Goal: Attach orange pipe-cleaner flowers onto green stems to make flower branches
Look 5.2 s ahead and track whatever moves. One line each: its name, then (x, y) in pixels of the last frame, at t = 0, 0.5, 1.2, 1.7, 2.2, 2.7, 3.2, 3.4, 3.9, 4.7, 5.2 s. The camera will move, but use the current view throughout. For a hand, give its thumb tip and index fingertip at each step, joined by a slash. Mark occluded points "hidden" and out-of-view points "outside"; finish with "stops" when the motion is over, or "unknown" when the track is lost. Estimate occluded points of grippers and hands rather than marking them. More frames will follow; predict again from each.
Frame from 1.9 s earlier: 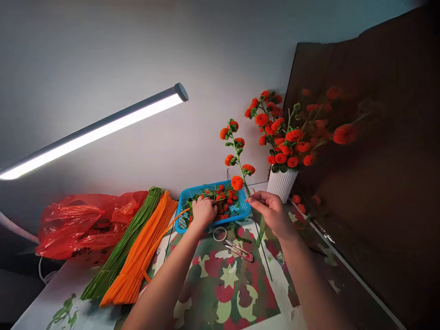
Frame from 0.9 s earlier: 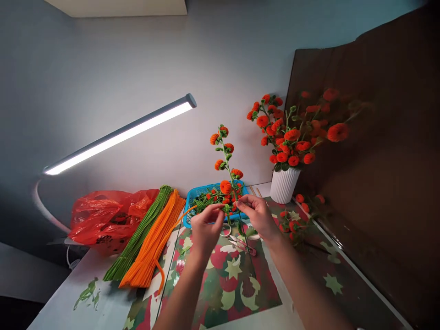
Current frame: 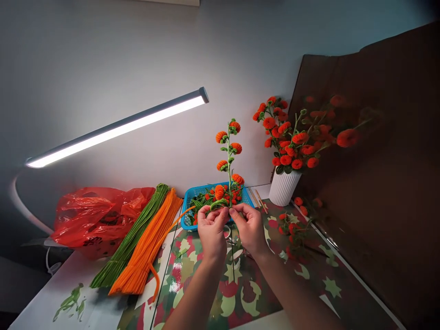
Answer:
orange pipe-cleaner flower branch: (230, 178) (229, 178) (239, 176) (240, 173) (239, 173) (235, 174) (237, 175) (234, 172) (233, 170) (239, 172) (235, 179)
green pipe-cleaner leaf: (219, 204) (214, 200) (225, 201) (229, 201) (230, 197) (241, 194) (238, 198) (240, 196) (247, 204) (235, 207) (227, 199)
left hand: (226, 208)/(210, 208) (226, 208)/(226, 208) (230, 214)/(232, 206) (231, 215)/(225, 207) (230, 215)/(228, 213) (232, 212)/(228, 212) (233, 213)/(228, 215) (233, 213)/(227, 217) (231, 219)/(224, 232) (237, 214)/(235, 219) (232, 211)/(235, 220)

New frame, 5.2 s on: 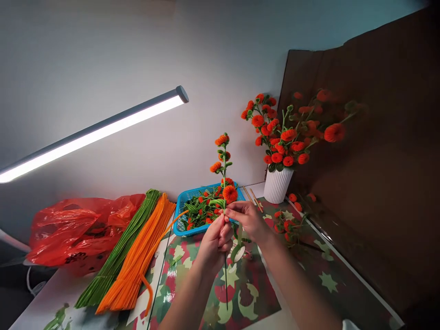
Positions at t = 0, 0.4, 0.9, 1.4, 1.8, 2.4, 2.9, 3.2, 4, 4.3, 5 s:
orange pipe-cleaner flower branch: (225, 182) (225, 182) (233, 175) (236, 173) (237, 172) (232, 175) (232, 176) (233, 176) (235, 176) (240, 176) (240, 174)
green pipe-cleaner leaf: (217, 203) (229, 203) (242, 201) (245, 200) (241, 199) (238, 201) (236, 202) (236, 202) (236, 204) (239, 204) (241, 211)
green pipe-cleaner leaf: hidden hidden hidden hidden (214, 197) (213, 202) (219, 200) (221, 198) (218, 194) (217, 198) (238, 199)
left hand: (224, 214)/(227, 223) (225, 218)/(226, 226) (216, 211)/(218, 213) (189, 204)/(191, 204) (213, 201)/(207, 202) (224, 213)/(215, 209) (224, 213)/(221, 209) (224, 213)/(223, 212) (225, 215)/(223, 210) (225, 215)/(210, 223) (229, 221)/(220, 221)
right hand: (224, 211)/(226, 219) (224, 213)/(224, 220) (229, 208)/(231, 211) (232, 205)/(235, 208) (230, 203)/(232, 208) (226, 205)/(225, 206) (225, 206)/(224, 209) (225, 206)/(226, 210) (224, 205)/(224, 210) (228, 210)/(229, 213) (228, 220)/(236, 221)

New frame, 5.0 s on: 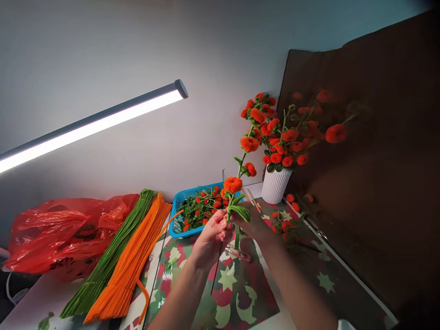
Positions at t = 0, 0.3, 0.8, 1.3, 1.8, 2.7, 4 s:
orange pipe-cleaner flower branch: (239, 174) (230, 177) (234, 178) (218, 175) (230, 176) (223, 182) (212, 188)
green pipe-cleaner leaf: (241, 213) (227, 209) (217, 193) hidden hidden hidden hidden
left hand: (228, 222)/(218, 223) (225, 221)/(222, 218) (222, 211)/(223, 224) (214, 209)/(214, 223) (222, 211)/(223, 224) (213, 209)/(214, 204) (213, 219)/(213, 215)
right hand: (227, 221)/(236, 222) (225, 217)/(225, 221) (220, 209)/(223, 212) (215, 210)/(215, 211) (218, 208)/(218, 209) (216, 214)/(215, 218) (221, 227)/(224, 231)

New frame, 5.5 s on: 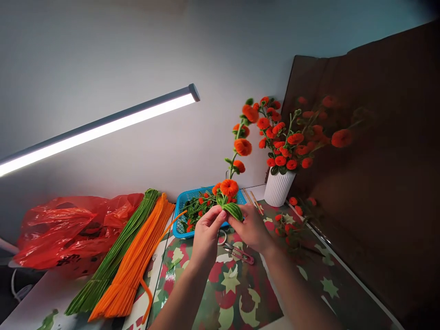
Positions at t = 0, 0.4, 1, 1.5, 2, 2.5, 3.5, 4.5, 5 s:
orange pipe-cleaner flower branch: (231, 174) (211, 174) (224, 181) (214, 198) (217, 184) (208, 191) (205, 192) (210, 185) (204, 189)
green floral tape roll: hidden (236, 254) (235, 253) (238, 250) (237, 254) (237, 257) (227, 280) (226, 266) (227, 259)
left hand: (227, 213)/(229, 210) (217, 209)/(225, 208) (230, 222)/(230, 227) (221, 210)/(228, 210) (222, 213)/(217, 209) (219, 211)/(219, 213) (214, 214)/(218, 217) (218, 213)/(220, 215) (215, 211)/(215, 212)
right hand: (223, 215)/(225, 225) (220, 215)/(224, 223) (228, 228)/(231, 233) (222, 216)/(224, 223) (220, 216)/(224, 225) (219, 218)/(218, 224) (218, 222)/(215, 230) (217, 221)/(216, 226) (214, 218)/(212, 229)

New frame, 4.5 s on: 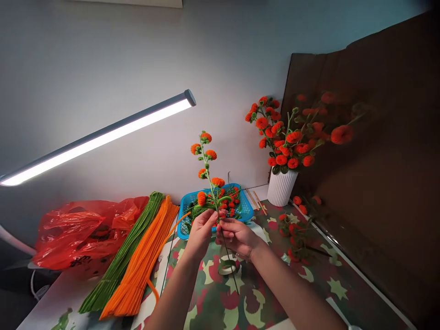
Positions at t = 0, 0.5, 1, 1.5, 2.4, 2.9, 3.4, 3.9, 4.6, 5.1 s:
orange pipe-cleaner flower branch: (211, 186) (206, 190) (203, 187) (204, 189) (195, 200) (208, 188) (200, 189) (197, 195) (191, 196) (192, 200)
left hand: (220, 213)/(222, 216) (216, 211)/(217, 213) (216, 213)/(217, 211) (203, 209)/(195, 200) (199, 212)/(203, 209) (204, 215)/(202, 216) (201, 215)/(197, 206) (213, 217)/(215, 202) (200, 212)/(199, 204) (210, 215)/(206, 200)
right hand: (219, 222)/(219, 226) (216, 219)/(214, 229) (220, 222)/(216, 227) (214, 223)/(213, 230) (212, 231)/(214, 242) (219, 221)/(217, 231) (218, 223)/(216, 232) (219, 226)/(217, 237) stops

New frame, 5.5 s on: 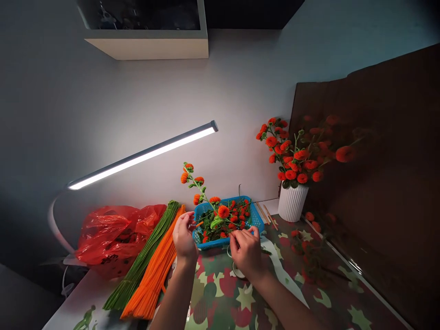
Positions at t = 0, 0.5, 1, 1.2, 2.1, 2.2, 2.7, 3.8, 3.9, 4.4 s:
orange pipe-cleaner flower branch: (211, 205) (215, 202) (211, 206) (207, 207) (216, 201) (216, 199) (221, 196) (220, 200) (215, 201) (220, 202)
left hand: (189, 217)/(194, 215) (230, 227)/(230, 223) (192, 216)/(185, 198) (195, 218)/(191, 199) (227, 223)/(230, 224) (227, 223)/(231, 224) (231, 225)/(232, 222) (228, 223)/(228, 224) (227, 223)/(228, 223) (229, 226)/(227, 219)

